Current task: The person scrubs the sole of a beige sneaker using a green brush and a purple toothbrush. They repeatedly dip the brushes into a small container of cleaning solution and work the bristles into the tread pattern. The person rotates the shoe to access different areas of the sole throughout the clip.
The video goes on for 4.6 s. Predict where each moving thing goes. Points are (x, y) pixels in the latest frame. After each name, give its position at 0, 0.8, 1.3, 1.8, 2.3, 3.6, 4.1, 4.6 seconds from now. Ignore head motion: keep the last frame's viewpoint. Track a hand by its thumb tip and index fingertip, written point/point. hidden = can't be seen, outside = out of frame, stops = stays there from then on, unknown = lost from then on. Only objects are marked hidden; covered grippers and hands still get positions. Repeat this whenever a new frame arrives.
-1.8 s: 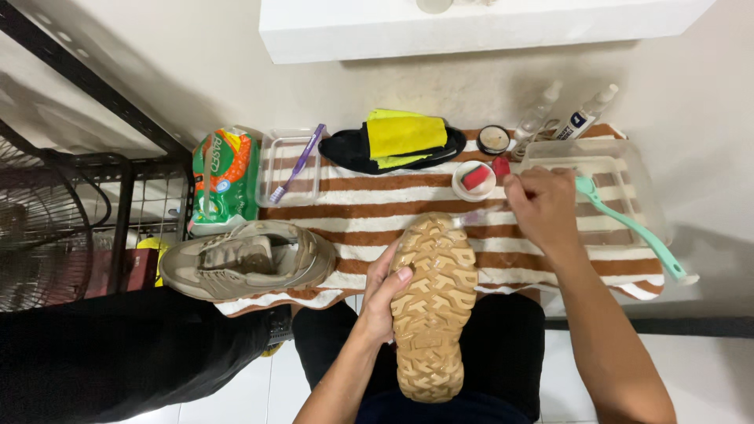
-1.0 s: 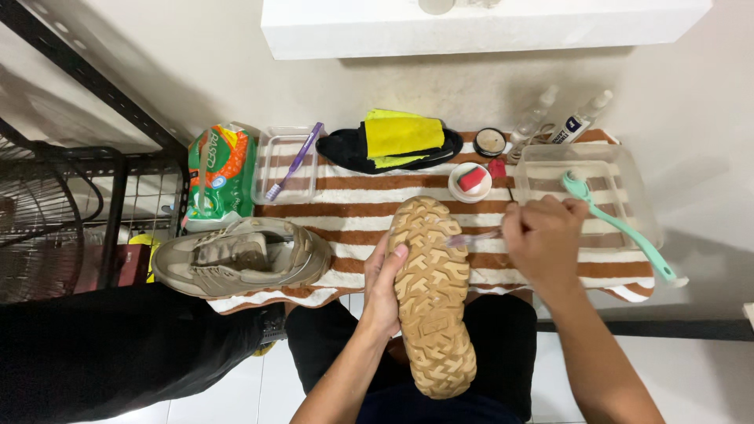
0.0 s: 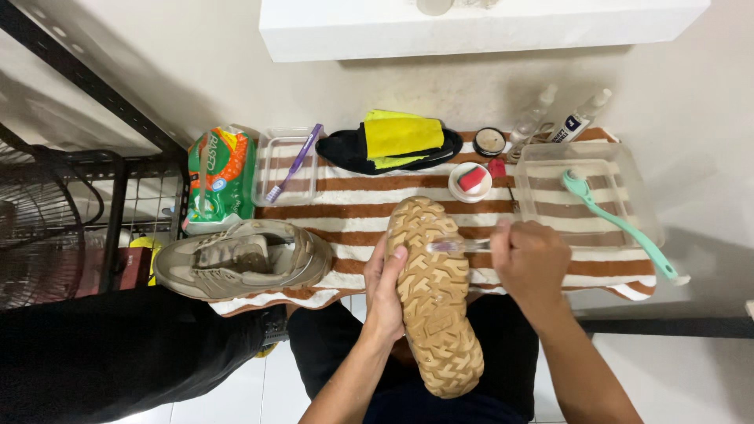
beige sneaker with tan tread sole: (432, 297) (433, 290) (426, 287) (424, 289) (435, 288) (415, 297) stops
clear toothbrush with red grip: (485, 245) (475, 252) (481, 248) (490, 253) (478, 247) (592, 214) (601, 199) (478, 247)
left hand: (403, 246)/(404, 220) (393, 242)/(388, 220) (386, 237)/(380, 219) (381, 241)/(375, 222) (393, 238)/(387, 218) (375, 245)/(384, 224) (375, 239)/(390, 221) (376, 234)/(383, 220)
right hand: (504, 227)/(509, 257) (495, 238)/(496, 266) (499, 235)/(500, 264) (506, 240)/(506, 267) (493, 235)/(493, 262) (595, 212)/(601, 224) (611, 202)/(600, 198) (487, 246)/(482, 249)

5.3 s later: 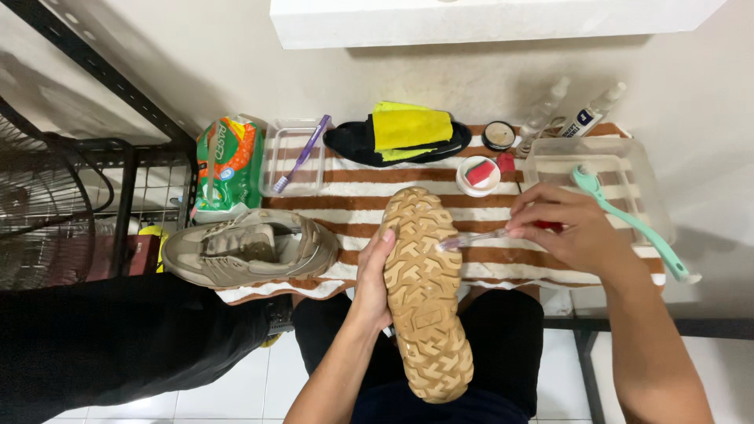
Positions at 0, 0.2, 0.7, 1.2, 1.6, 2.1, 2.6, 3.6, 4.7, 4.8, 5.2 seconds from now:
beige sneaker with tan tread sole: (425, 294) (429, 298) (428, 296) (421, 284) (420, 282) (423, 289) (430, 288) (426, 293) (440, 306) (441, 307) (440, 294)
clear toothbrush with red grip: (501, 233) (477, 247) (474, 247) (465, 249) (489, 251) (470, 258) (464, 257) (485, 251) (480, 250) (500, 230) (472, 254)
left hand: (391, 226)/(399, 212) (396, 229)/(405, 215) (393, 228)/(401, 215) (375, 224)/(381, 211) (370, 223)/(377, 210) (371, 225)/(380, 215) (384, 224)/(389, 212) (392, 231)/(408, 219) (421, 236)/(433, 225) (419, 235)/(434, 228) (404, 224)/(412, 213)
right hand: (508, 230)/(506, 230) (481, 242)/(481, 247) (476, 240)/(476, 244) (473, 251)/(471, 256) (500, 252)/(499, 258) (480, 260)/(479, 264) (470, 256)/(470, 261) (499, 250)/(499, 249) (481, 248)/(479, 252) (501, 221)/(505, 233) (467, 249)/(473, 253)

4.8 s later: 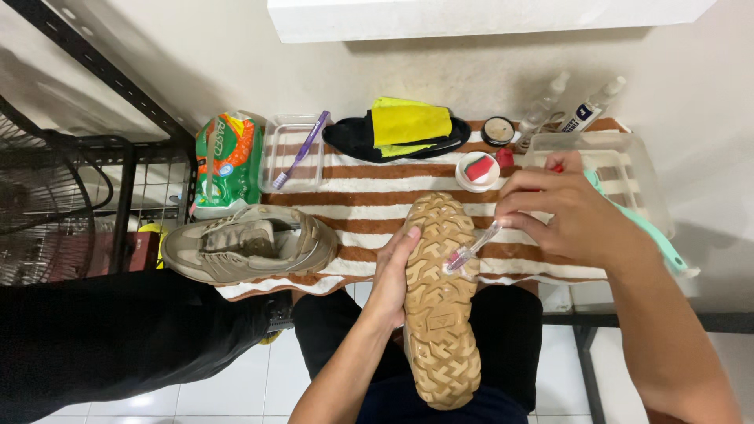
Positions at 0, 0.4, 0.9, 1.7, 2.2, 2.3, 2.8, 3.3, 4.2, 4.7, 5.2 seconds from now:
beige sneaker with tan tread sole: (441, 302) (440, 289) (441, 285) (443, 279) (444, 279) (444, 280) (446, 283) (452, 304) (452, 287) (446, 282) (438, 281)
clear toothbrush with red grip: (500, 224) (471, 249) (469, 258) (463, 257) (462, 255) (476, 244) (468, 258) (464, 254) (493, 238) (476, 257) (485, 258)
left hand: (418, 230)/(433, 223) (404, 218)/(411, 209) (399, 219)/(405, 208) (402, 221)/(399, 207) (405, 220)/(401, 206) (403, 223)/(399, 209) (415, 220)/(408, 205) (432, 232)/(433, 218) (412, 225)/(413, 209) (401, 218)/(405, 206) (384, 220)/(391, 210)
right hand: (500, 215)/(504, 227) (466, 244)/(472, 248) (467, 255)/(467, 257) (465, 248)/(461, 251) (465, 244)/(458, 250) (483, 235)/(477, 239) (470, 251)/(466, 253) (463, 244)/(465, 244) (501, 228)/(501, 235) (486, 254)/(482, 252) (486, 255)/(487, 254)

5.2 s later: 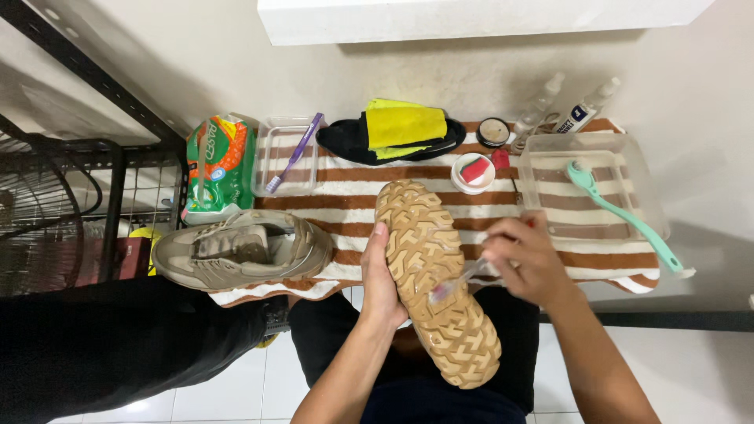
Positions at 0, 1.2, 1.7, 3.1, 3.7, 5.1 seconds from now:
beige sneaker with tan tread sole: (435, 284) (415, 295) (418, 292) (410, 252) (405, 251) (414, 261)
clear toothbrush with red grip: (482, 260) (593, 191) (616, 195) (476, 258) stops
left hand: (380, 223)/(388, 211) (357, 224)/(400, 229) (403, 250)/(397, 226) (369, 210)/(363, 191) (366, 210)/(358, 190) (376, 217)/(367, 195)
right hand: (483, 258)/(484, 256) (617, 203)/(612, 194) (641, 206)/(630, 201) (486, 265)/(479, 255) (491, 266)/(486, 258) (492, 266)/(486, 262)

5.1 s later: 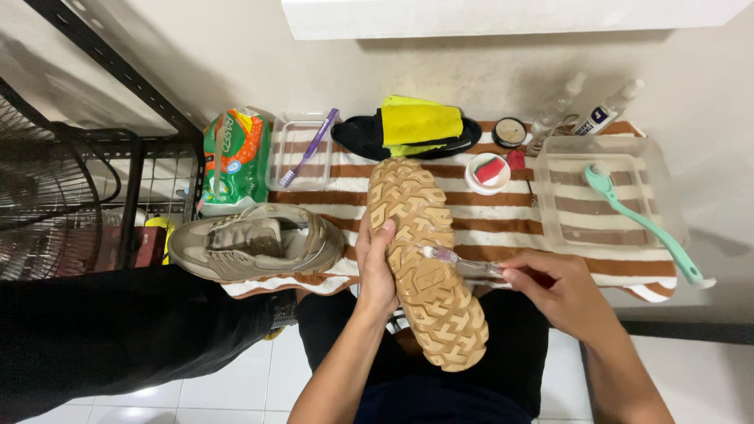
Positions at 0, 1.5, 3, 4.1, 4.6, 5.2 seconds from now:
beige sneaker with tan tread sole: (425, 265) (433, 274) (449, 272) (433, 259) stops
clear toothbrush with red grip: (488, 269) (497, 266) (501, 257) (510, 265) (486, 285) (478, 288)
left hand: (389, 220)/(380, 197) (394, 226)/(388, 208) (436, 233)/(402, 201) (401, 224)/(390, 194) stops
right hand: (505, 272)/(498, 268) (515, 269)/(503, 263) (507, 255)/(533, 260) (517, 265)/(544, 270) (487, 288)/(521, 291) (482, 289)/(516, 292)

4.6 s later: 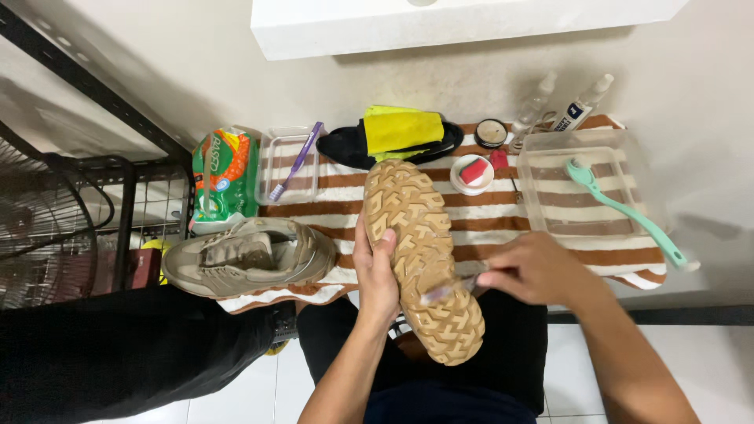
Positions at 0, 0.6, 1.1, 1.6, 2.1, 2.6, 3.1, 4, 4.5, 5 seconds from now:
beige sneaker with tan tread sole: (422, 261) (425, 263) (425, 267) (427, 277) (429, 280) (432, 285) (429, 281) (414, 262) (411, 265) (403, 269)
clear toothbrush with red grip: (475, 280) (467, 285) (467, 280) (467, 278) (469, 275) (464, 283) (461, 288) (475, 278) (481, 278) (567, 207)
left hand: (388, 229)/(369, 199) (390, 228)/(372, 198) (389, 230)/(373, 200) (394, 228)/(385, 204) (400, 229)/(395, 204) (401, 229)/(401, 208) (396, 229)/(396, 207) (371, 225)/(360, 202) (370, 226)/(360, 203) (356, 228)/(371, 217)
right hand: (476, 283)/(510, 284) (471, 285)/(505, 285) (467, 278)/(502, 281) (474, 279)/(505, 273) (482, 278)/(505, 268) (471, 288)/(497, 276) (465, 288)/(495, 279) (479, 278)/(499, 277) (484, 280)/(502, 276) (568, 205)/(567, 215)

